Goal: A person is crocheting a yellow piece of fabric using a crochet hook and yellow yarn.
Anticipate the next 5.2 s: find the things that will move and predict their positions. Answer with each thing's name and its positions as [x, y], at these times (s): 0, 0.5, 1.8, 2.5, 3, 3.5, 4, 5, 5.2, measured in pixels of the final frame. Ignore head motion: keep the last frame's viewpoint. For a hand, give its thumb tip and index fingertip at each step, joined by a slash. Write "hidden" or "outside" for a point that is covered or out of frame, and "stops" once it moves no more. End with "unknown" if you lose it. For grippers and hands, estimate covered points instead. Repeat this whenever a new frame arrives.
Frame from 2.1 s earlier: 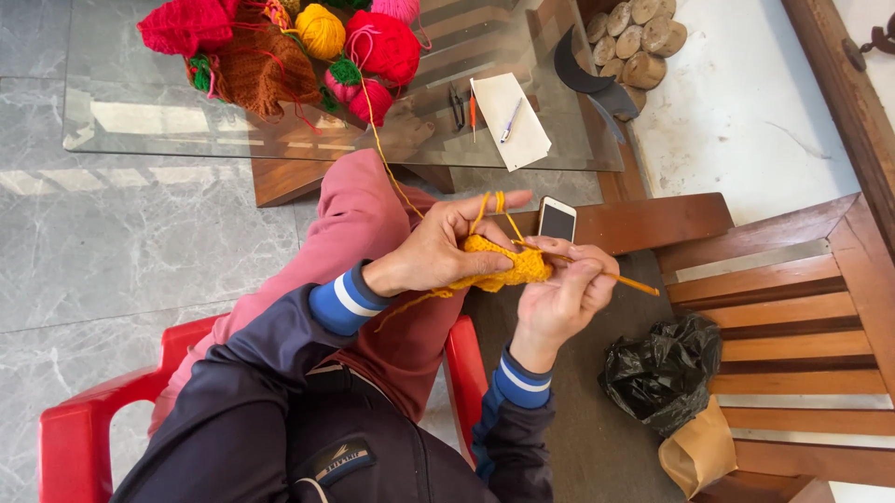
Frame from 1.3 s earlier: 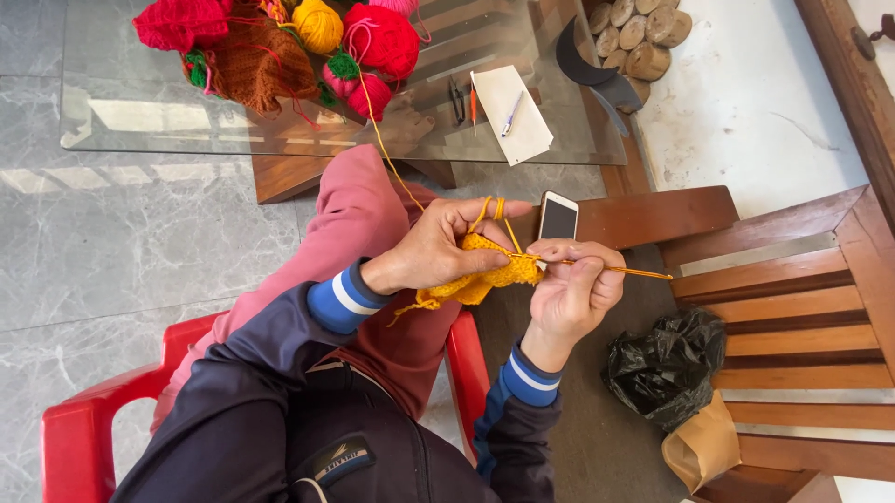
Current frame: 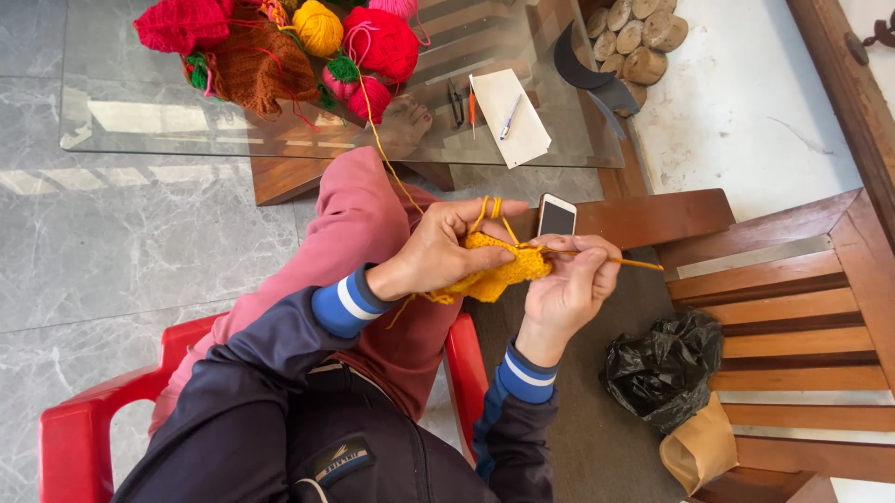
orange crochet hook: [590, 256] [560, 242] [538, 284] [545, 265] [573, 285] [595, 273] [589, 263] [588, 274] [563, 278]
yellow crocheted fabric: [495, 270] [501, 258] [489, 235] [495, 240] [490, 265] [493, 267] [527, 280] [529, 269] [512, 265]
left hand: [511, 258]/[521, 202] [510, 255]/[521, 200] [507, 229]/[500, 183] [519, 242]/[511, 189] [511, 245]/[503, 171] [509, 243]/[517, 181] [511, 231]/[491, 255] [551, 268]/[508, 145] [531, 250]/[500, 149]
right hand: [601, 252]/[579, 248] [574, 239]/[561, 241] [525, 264]/[526, 251] [533, 239]/[524, 232] [567, 281]/[551, 256] [600, 268]/[579, 265] [626, 268]/[610, 269] [595, 268]/[578, 262] [542, 247]/[545, 239]

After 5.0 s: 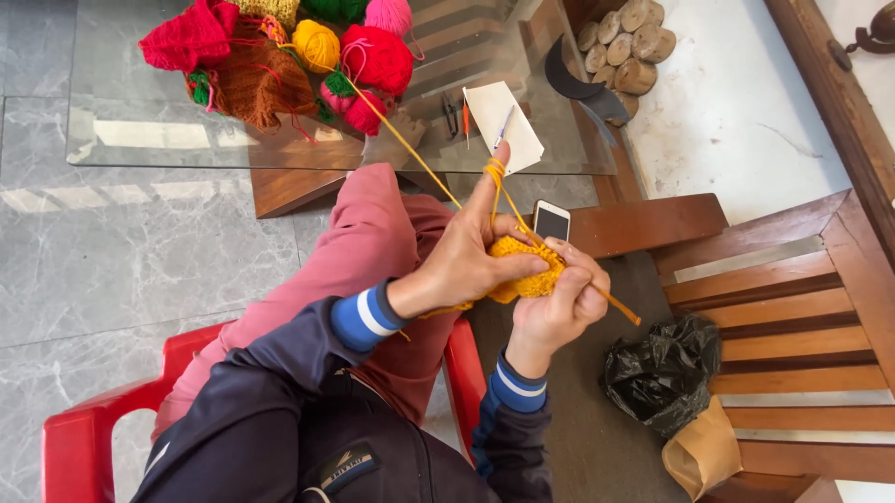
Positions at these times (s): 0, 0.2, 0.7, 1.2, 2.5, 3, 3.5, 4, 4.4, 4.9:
orange crochet hook: [580, 275] [556, 279] [583, 278] [600, 288] [587, 306] [583, 308] [595, 299] [588, 279] [582, 297] [588, 271]
yellow crocheted fabric: [523, 271] [507, 268] [501, 283] [489, 295] [496, 282] [474, 305] [460, 307] [462, 312] [448, 320] [497, 285]
left hand: [543, 269]/[500, 152] [525, 253]/[492, 156] [523, 276]/[497, 159] [519, 278]/[523, 175] [519, 263]/[521, 171] [506, 264]/[529, 193] [497, 274]/[535, 215] [505, 292]/[541, 220] [487, 302]/[543, 245] [518, 273]/[532, 194]
right hand: [587, 269]/[571, 264] [535, 249]/[538, 242] [590, 281]/[564, 268] [613, 297]/[588, 285] [585, 304]/[571, 281] [589, 309]/[568, 290] [607, 303]/[579, 289] [605, 279]/[576, 271] [592, 305]/[564, 290] [591, 268]/[566, 262]

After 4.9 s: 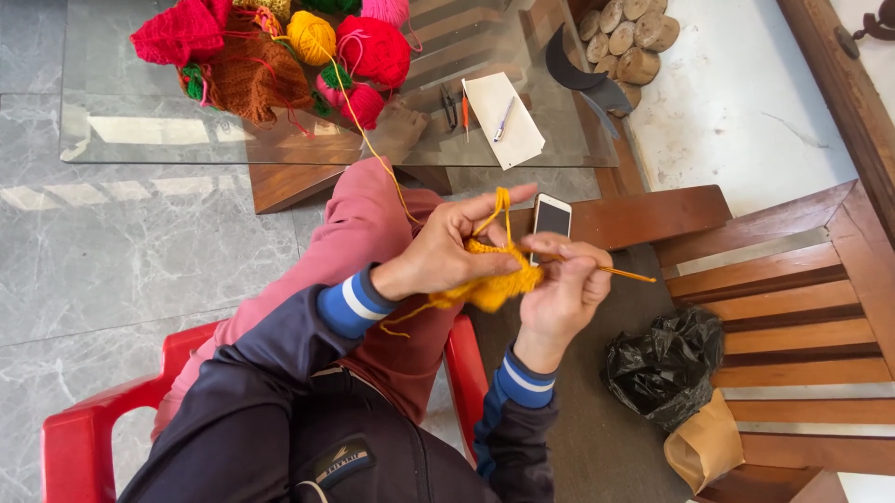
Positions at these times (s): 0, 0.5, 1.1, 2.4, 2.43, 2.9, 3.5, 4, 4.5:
orange crochet hook: [587, 265] [574, 289] [604, 260] [583, 303] [586, 300] [570, 258] [617, 282] [552, 271] [579, 278]
yellow crocheted fabric: [495, 281] [513, 264] [501, 274] [492, 268] [492, 268] [499, 275] [547, 326] [493, 272] [498, 277]
left hand: [517, 268]/[530, 188] [519, 257]/[532, 194] [509, 252]/[523, 193] [506, 236]/[512, 195] [506, 235]/[511, 197] [513, 245]/[519, 211] [498, 232]/[513, 276] [516, 246]/[484, 150] [515, 260]/[497, 155]
right hand: [591, 263]/[565, 256] [581, 288]/[573, 265] [614, 261]/[598, 259] [581, 299]/[565, 282] [586, 294]/[569, 280] [572, 254]/[551, 255] [630, 284]/[610, 283] [534, 247]/[529, 234] [571, 272]/[548, 255]

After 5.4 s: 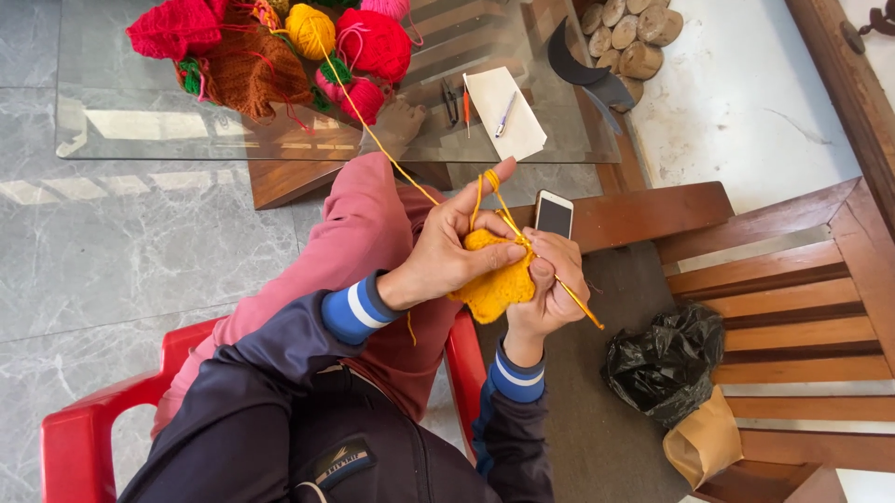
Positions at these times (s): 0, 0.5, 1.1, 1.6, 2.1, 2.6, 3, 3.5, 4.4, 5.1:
orange crochet hook: [554, 274] [549, 267] [580, 298] [590, 303] [582, 310] [569, 258] [578, 260] [626, 276] [597, 254] [592, 271]
yellow crocheted fabric: [495, 278] [489, 282] [474, 291] [476, 299] [442, 315] [502, 260] [507, 277] [551, 308] [498, 267] [489, 267]
left hand: [521, 256]/[511, 165] [520, 259]/[513, 164] [508, 252]/[523, 185] [511, 270]/[535, 207] [486, 282]/[548, 234] [518, 246]/[522, 192] [517, 248]/[523, 211] [514, 239]/[520, 237] [518, 254]/[530, 189] [507, 244]/[521, 191]
right hand: [542, 259]/[533, 248] [538, 266]/[531, 247] [582, 298]/[568, 276] [597, 309]/[579, 287] [583, 317]/[561, 293] [566, 244]/[542, 249] [583, 250]/[564, 251] [633, 268]/[610, 274] [611, 252]/[585, 248] [584, 260]/[567, 253]

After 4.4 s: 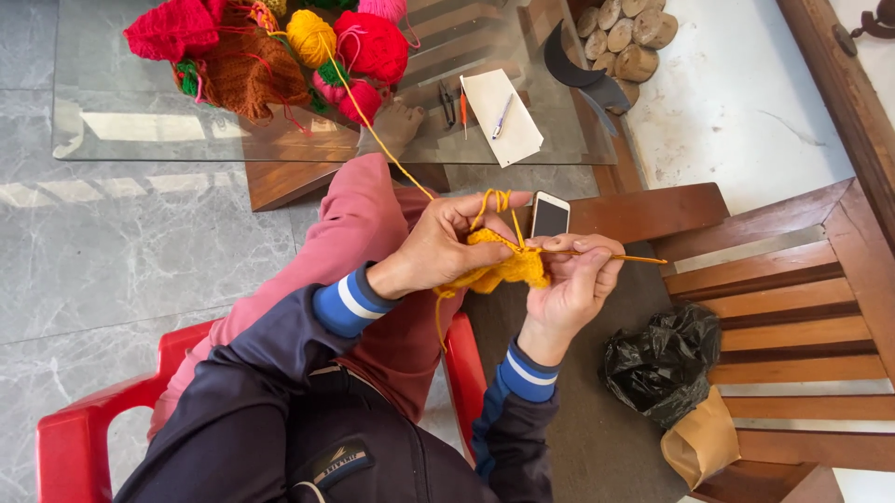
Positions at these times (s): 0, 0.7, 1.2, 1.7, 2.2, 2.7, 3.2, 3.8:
orange crochet hook: [594, 254] [590, 272] [595, 267] [594, 268] [590, 268] [563, 283] [525, 269] [570, 310]
yellow crocheted fabric: [496, 268] [488, 268] [490, 273] [488, 274] [484, 273] [498, 252] [483, 251] [483, 269]
left hand: [516, 255]/[528, 190] [506, 245]/[519, 193] [508, 253]/[524, 194] [505, 250]/[519, 196] [501, 248]/[518, 196] [504, 236]/[512, 218] [508, 228]/[491, 162] [505, 254]/[507, 182]
right hand: [609, 253]/[583, 249] [582, 261]/[565, 254] [599, 263]/[576, 256] [599, 261]/[579, 256] [583, 257]/[569, 253] [551, 260]/[540, 256] [515, 257]/[525, 245] [561, 308]/[555, 287]

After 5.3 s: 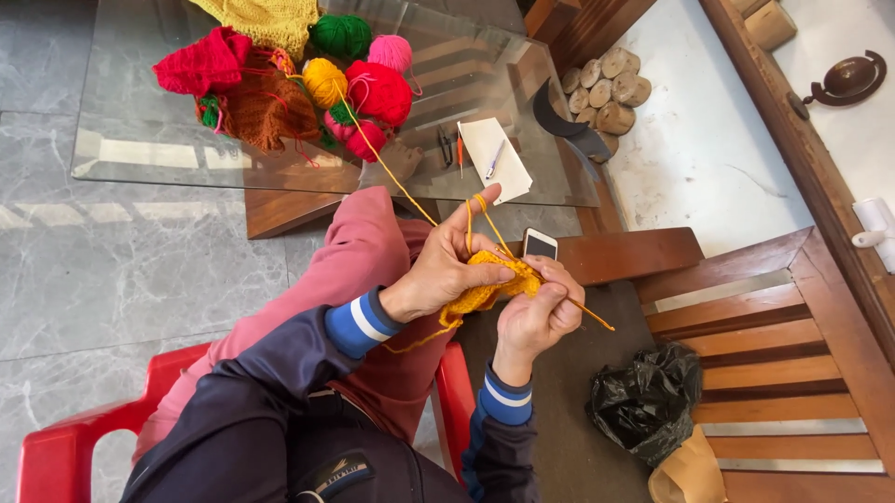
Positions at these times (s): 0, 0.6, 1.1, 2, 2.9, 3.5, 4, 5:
orange crochet hook: [565, 295] [586, 299] [595, 318] [599, 310] [583, 307] [566, 302] [533, 294] [584, 304]
yellow crocheted fabric: [492, 282] [499, 295] [514, 332] [523, 340] [499, 306] [495, 301] [480, 293] [476, 314]
left hand: [514, 281]/[501, 190] [491, 243]/[493, 225] [509, 259]/[503, 255] [505, 274]/[473, 284] [504, 272]/[512, 202] [515, 308]/[520, 201] [515, 289]/[492, 190] [504, 291]/[525, 222]
right hand: [563, 290]/[546, 278] [581, 293]/[563, 289] [611, 319]/[582, 314] [616, 308]/[594, 309] [588, 307]/[568, 298] [573, 300]/[552, 292] [533, 296]/[523, 276] [593, 306]/[566, 297]

